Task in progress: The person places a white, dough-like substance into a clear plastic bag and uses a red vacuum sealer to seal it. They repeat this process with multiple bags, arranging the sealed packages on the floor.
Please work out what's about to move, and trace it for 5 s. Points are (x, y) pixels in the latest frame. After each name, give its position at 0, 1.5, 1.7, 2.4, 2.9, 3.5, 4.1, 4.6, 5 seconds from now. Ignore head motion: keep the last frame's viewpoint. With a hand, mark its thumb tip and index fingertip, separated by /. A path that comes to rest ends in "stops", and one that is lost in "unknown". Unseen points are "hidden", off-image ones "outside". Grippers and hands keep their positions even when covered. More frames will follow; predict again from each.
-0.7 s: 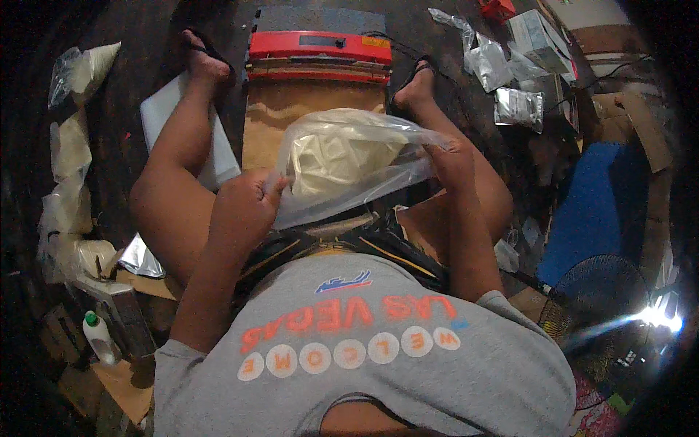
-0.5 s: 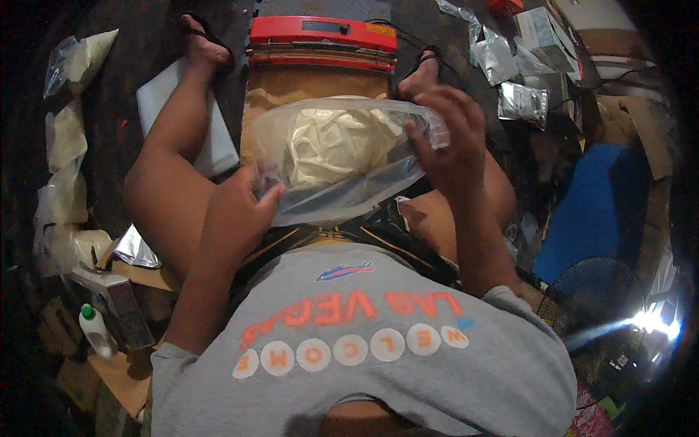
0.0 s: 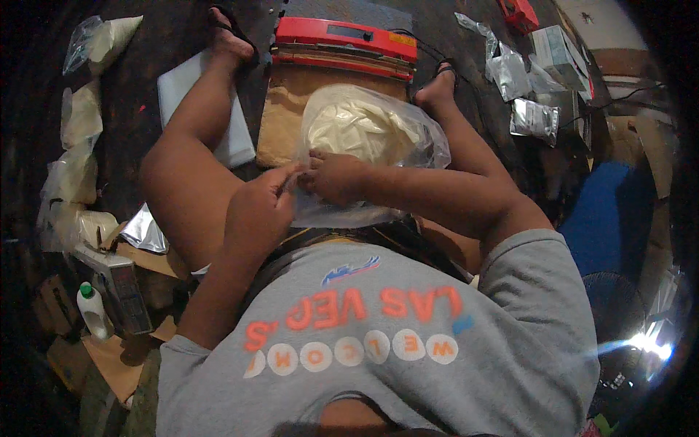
clear plastic bag of cream-white substance: (366, 140) (352, 144) (368, 139) (369, 130) (354, 97) (355, 97) (356, 95) (350, 104) (340, 132)
left hand: (292, 185)/(293, 165) (403, 146)/(400, 122) (405, 155)/(392, 130) (262, 126)/(263, 115) (238, 40)/(241, 25) (280, 83)/(286, 72) (285, 96)/(293, 65) (279, 78)/(284, 63) (275, 94)/(270, 72)
right hand: (323, 191)/(300, 179) (447, 124)/(444, 114) (455, 125)/(453, 117) (482, 93)/(490, 90) (510, 111)/(505, 111) (425, 126)/(427, 110) (453, 117)/(450, 93) (410, 124)/(411, 113) (442, 122)/(438, 119)

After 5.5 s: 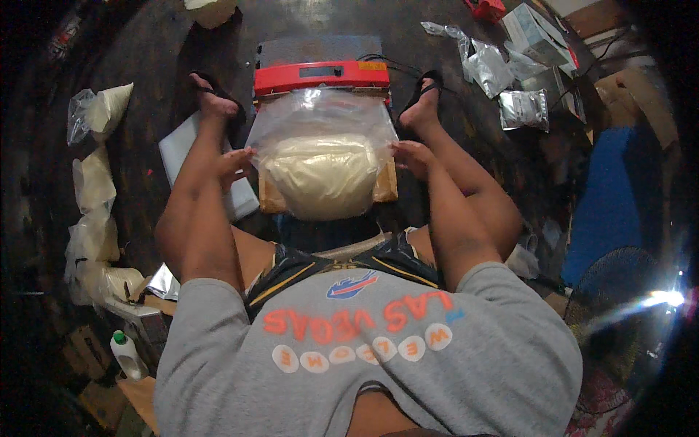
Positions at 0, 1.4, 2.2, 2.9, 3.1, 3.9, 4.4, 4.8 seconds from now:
clear plastic bag of cream-white substance: (323, 167) (324, 171) (322, 140) (322, 125) stops
left hand: (242, 125)/(245, 112) (256, 146)/(260, 144) (267, 132)/(279, 142) (274, 95)/(259, 71) (261, 80)/(247, 60) (250, 82)/(235, 65) (236, 71)/(220, 60) (230, 77)/(217, 67)
right hand: (394, 144)/(389, 143) (395, 138)/(390, 135) (364, 133)/(366, 131) (334, 103)/(340, 100) (339, 102)/(346, 98) (346, 100)/(350, 97) (336, 103)/(345, 96) (334, 101)/(344, 96)

